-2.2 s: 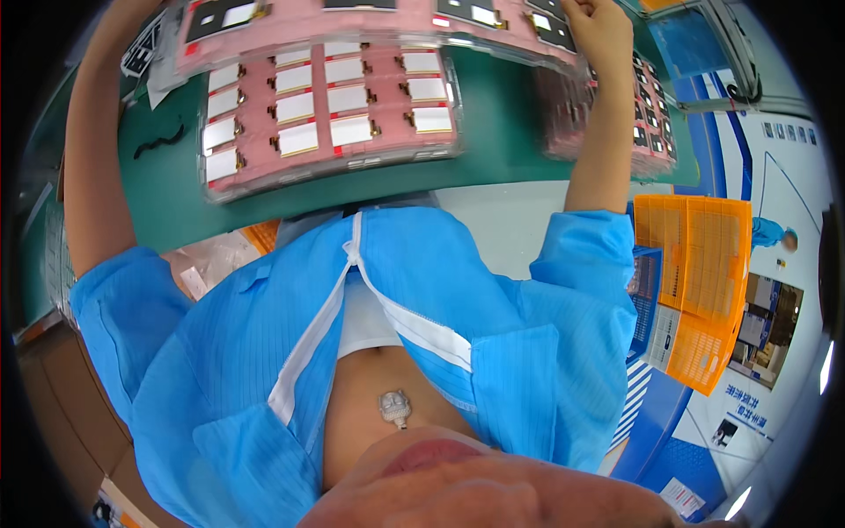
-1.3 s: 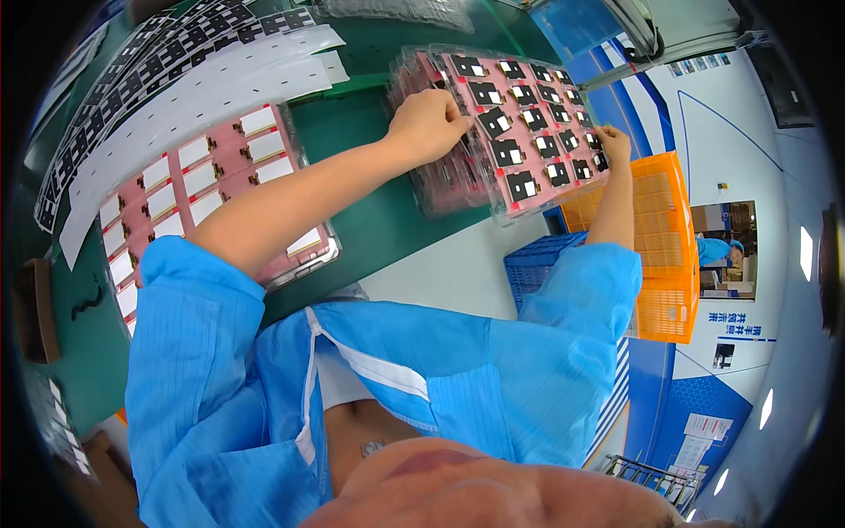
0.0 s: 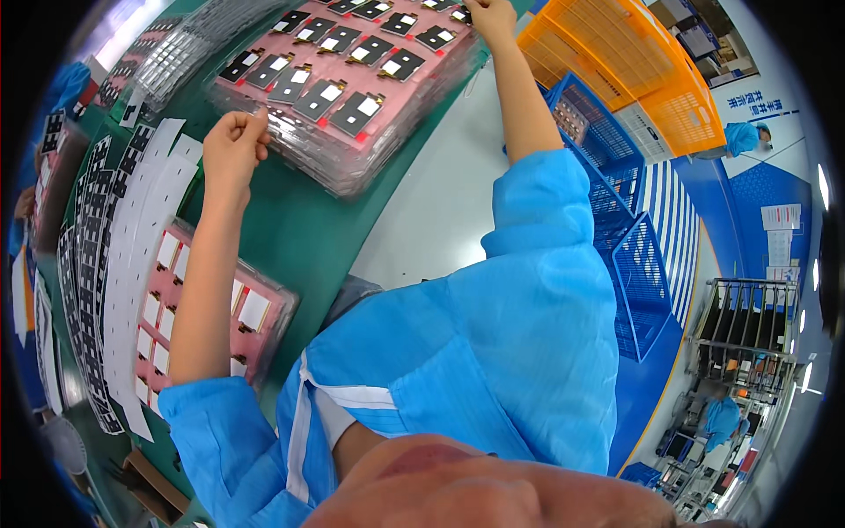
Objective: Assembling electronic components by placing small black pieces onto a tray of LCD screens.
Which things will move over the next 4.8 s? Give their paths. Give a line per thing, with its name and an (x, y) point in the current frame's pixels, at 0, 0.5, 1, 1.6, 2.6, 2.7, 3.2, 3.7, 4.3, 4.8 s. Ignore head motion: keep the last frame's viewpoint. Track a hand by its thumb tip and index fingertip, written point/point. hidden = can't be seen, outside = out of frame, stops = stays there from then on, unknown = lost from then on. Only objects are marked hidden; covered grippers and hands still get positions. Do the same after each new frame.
pink tray of black-covered screens: (354, 55) (366, 53) (345, 54) (357, 34) stops
long strip of black stickers: hidden hidden hidden hidden (95, 288) (95, 288) (93, 285) (76, 269) (62, 389) (90, 322)
left hand: (267, 109)/(262, 128) (267, 101)/(266, 120) (235, 157)/(233, 168) (132, 393)/(135, 385) (101, 358)/(79, 356) (104, 357)/(80, 352) (100, 356)/(88, 343) (76, 356)/(73, 347) (85, 413)/(67, 393) (120, 245)/(85, 229)
right hand: (461, 0)/(463, 1) (485, 2)/(486, 7) (451, 27)/(476, 13) (388, 82)/(414, 40) (111, 227)/(93, 212) (113, 226)/(96, 211) (110, 204)/(104, 204) (94, 178)/(96, 169) (71, 336)/(76, 340) (80, 213)/(94, 242)

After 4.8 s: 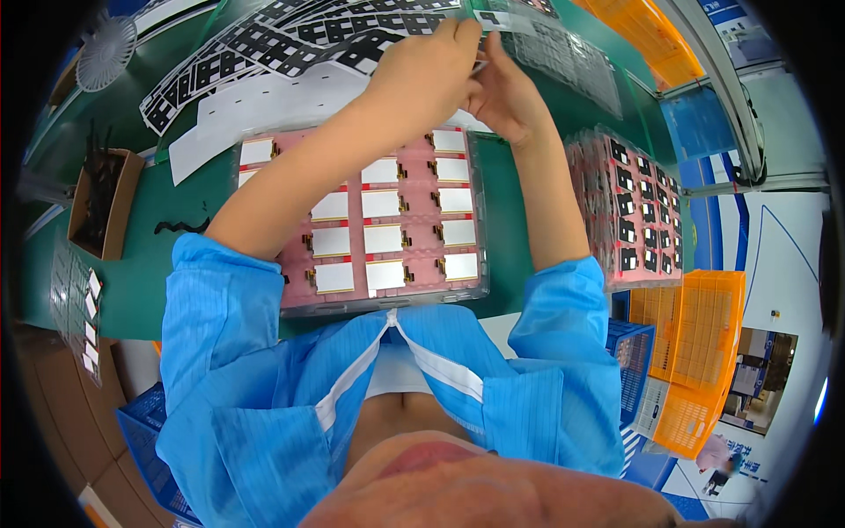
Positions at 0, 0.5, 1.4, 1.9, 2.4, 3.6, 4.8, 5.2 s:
long strip of black stickers: (337, 53) (348, 59) (326, 54) (332, 31) (341, 4) (345, 85) (327, 79) (327, 79)
black die-cut sticker: hidden hidden hidden hidden hidden (475, 118) hidden (521, 242)
left hand: (455, 88)/(467, 38) (335, 46)/(333, 31) (289, 49)/(292, 21) outside outside/(244, 1) (453, 114)/(453, 90) (452, 96)/(453, 79) (396, 223)/(402, 191)
right hand: (487, 31)/(436, 44) (491, 79)/(501, 68) (480, 94)/(490, 83) (523, 65)/outside (458, 74)/(464, 72) (472, 99)/(471, 95) (534, 115)/(541, 112) (528, 249)/(539, 241)

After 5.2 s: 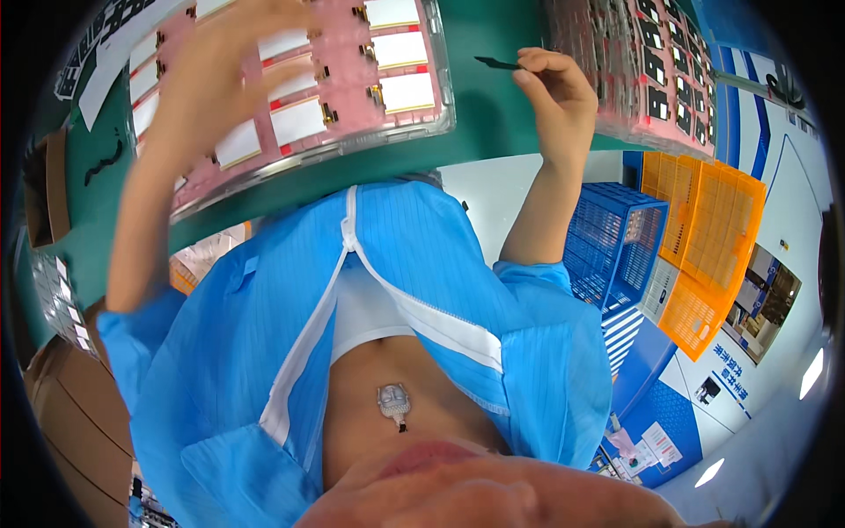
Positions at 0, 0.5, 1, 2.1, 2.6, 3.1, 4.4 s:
black die-cut sticker: (499, 63) (448, 90) (413, 94) (404, 94) (401, 95) stops
left hand: (302, 61)/(303, 20) (380, 115)/(376, 69) (377, 120)/(379, 74) (375, 121)/(375, 76) stops
right hand: (509, 70)/(524, 60) (463, 87)/(464, 76) (429, 82)/(432, 83) (416, 78)/(420, 76) (414, 77)/(422, 76) (410, 89)/(423, 74) (408, 71)/(427, 83)

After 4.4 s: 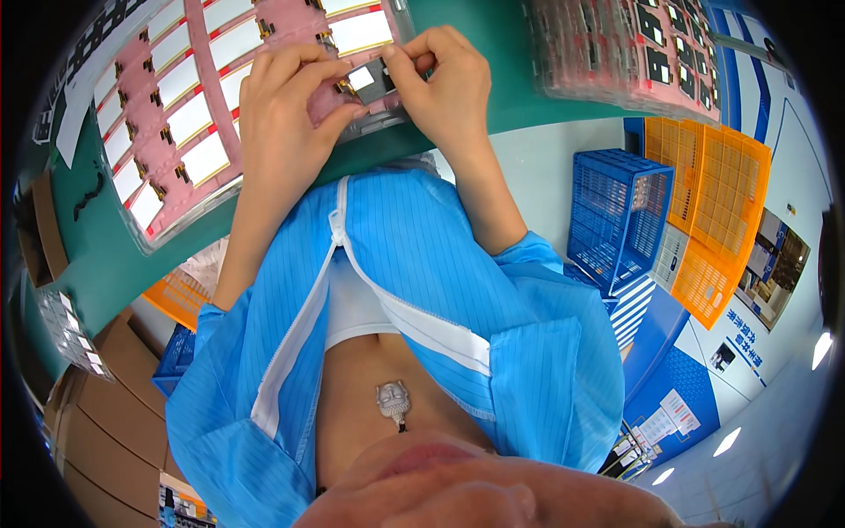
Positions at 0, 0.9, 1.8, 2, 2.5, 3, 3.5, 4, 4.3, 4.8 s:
left hand: (352, 109)/(343, 67) (359, 103)/(345, 62) (360, 106)/(349, 66) (359, 105)/(349, 66) (362, 103)/(350, 66) stops
right hand: (385, 54)/(406, 65) (403, 57)/(403, 41) (404, 72)/(398, 53) (403, 69)/(399, 53) (407, 64)/(405, 55) (410, 64)/(410, 54) (408, 64)/(405, 50) (402, 63)/(405, 56) (409, 58)/(414, 43) (402, 57)/(405, 50)

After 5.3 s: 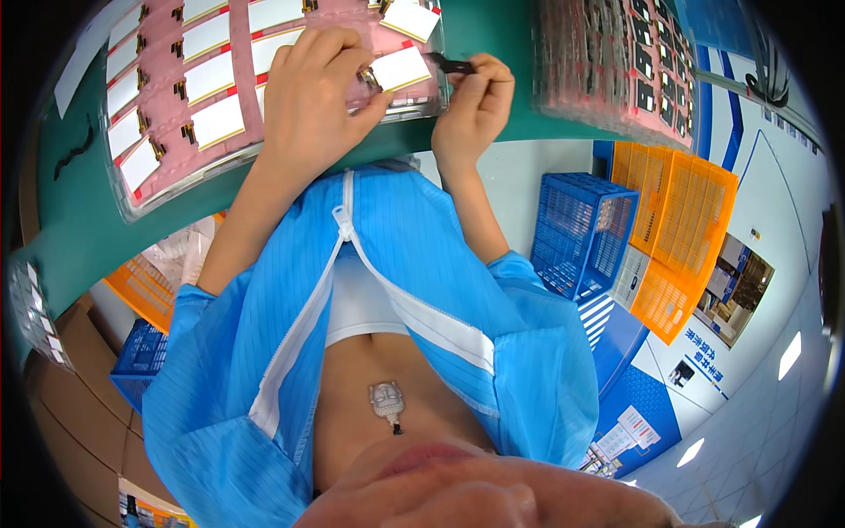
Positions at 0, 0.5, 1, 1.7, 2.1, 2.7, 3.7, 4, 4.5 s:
black die-cut sticker: (452, 63) (429, 74) (409, 74) (406, 74) (409, 73) (405, 74) (404, 71) stops
left hand: (375, 93)/(368, 60) (369, 96)/(374, 55) (369, 97)/(376, 56) (370, 97)/(373, 55) (370, 96)/(374, 56) (370, 104)/(367, 65) (372, 91)/(381, 50) (362, 92)/(370, 46) outside
right hand: (469, 70)/(470, 64) (444, 69)/(453, 56) (424, 68)/(426, 61) (419, 66)/(422, 58) (419, 66)/(424, 58) (420, 72)/(428, 63) (415, 71)/(424, 55) (424, 63)/(431, 51) outside

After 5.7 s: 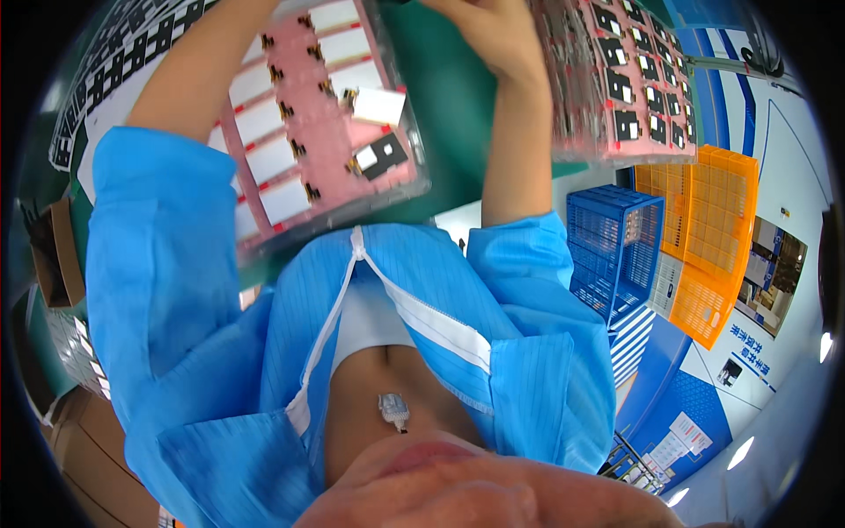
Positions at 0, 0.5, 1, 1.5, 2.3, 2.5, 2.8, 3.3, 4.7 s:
black die-cut sticker: hidden (462, 64) (413, 134) (453, 108) (404, 99) (403, 101) (406, 103) (397, 121) (368, 110)
small white LCD screen: (379, 106) (380, 80) (355, 96) (358, 103) (358, 103) (358, 103) (358, 103) (355, 103) (362, 111)
left hand: outside (340, 93)/(364, 67) (333, 116)/(330, 89) (345, 141)/(343, 132) (334, 146)/(338, 128) (331, 153)/(337, 131) (321, 157)/(332, 132) (321, 125)/(321, 95) (340, 139)/(330, 106)
right hand: outside (468, 77)/(478, 67) (428, 143)/(439, 137) (395, 159)/(461, 127) (377, 161)/(412, 118) (375, 161)/(431, 114) (376, 162)/(431, 115) (378, 173)/(428, 128) (380, 92)/(389, 91)

